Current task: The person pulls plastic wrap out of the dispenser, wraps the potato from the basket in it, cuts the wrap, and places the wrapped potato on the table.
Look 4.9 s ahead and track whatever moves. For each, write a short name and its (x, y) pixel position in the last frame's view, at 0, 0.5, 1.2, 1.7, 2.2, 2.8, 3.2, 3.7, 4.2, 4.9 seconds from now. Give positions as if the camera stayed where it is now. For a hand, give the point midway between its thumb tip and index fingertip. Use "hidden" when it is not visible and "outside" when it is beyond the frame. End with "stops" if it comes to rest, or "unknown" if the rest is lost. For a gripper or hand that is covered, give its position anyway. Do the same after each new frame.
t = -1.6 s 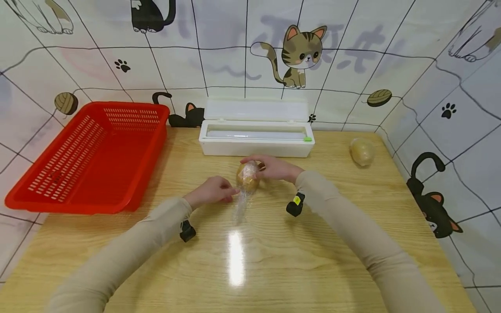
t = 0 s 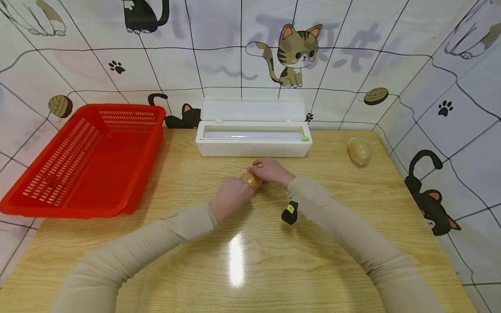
left hand: (245, 191) (250, 197) (261, 199) (261, 201) (264, 192) (271, 181) (271, 176) (257, 179) stops
right hand: (253, 168) (253, 169) (257, 169) (259, 174) (259, 174) (260, 171) (263, 172) (264, 176) (268, 179) (263, 176)

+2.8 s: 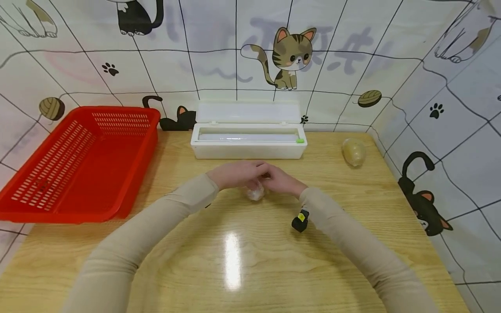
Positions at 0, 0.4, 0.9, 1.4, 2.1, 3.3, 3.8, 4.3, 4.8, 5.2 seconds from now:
left hand: (266, 183) (267, 178) (253, 181) (250, 181) (250, 181) (252, 180) (254, 178) (253, 174) (255, 176) (263, 179)
right hand: (255, 173) (259, 174) (259, 178) (264, 181) (258, 178) (253, 184) (256, 187) (257, 181) (263, 185) (264, 186)

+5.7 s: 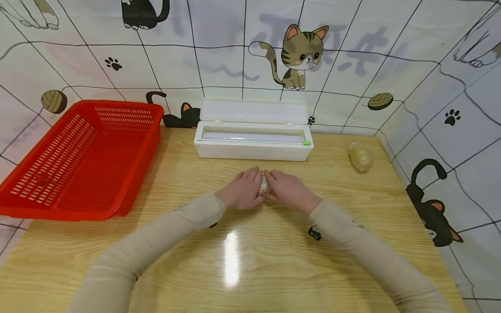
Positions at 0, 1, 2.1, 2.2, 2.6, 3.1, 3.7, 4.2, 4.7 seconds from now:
left hand: (268, 183) (259, 181) (254, 180) (256, 182) (259, 181) (262, 180) (270, 184) (269, 186) (268, 178)
right hand: (268, 184) (262, 181) (258, 178) (258, 179) (261, 179) (267, 180) (271, 183) (270, 183) (267, 186)

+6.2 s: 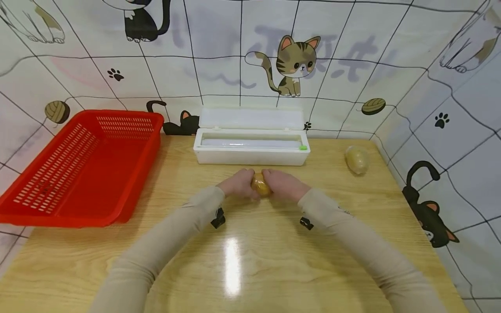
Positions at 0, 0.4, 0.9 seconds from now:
potato in plastic wrap: (261, 184) (258, 184) (292, 177)
left hand: (259, 191) (262, 190) (249, 176)
right hand: (268, 187) (262, 189) (294, 177)

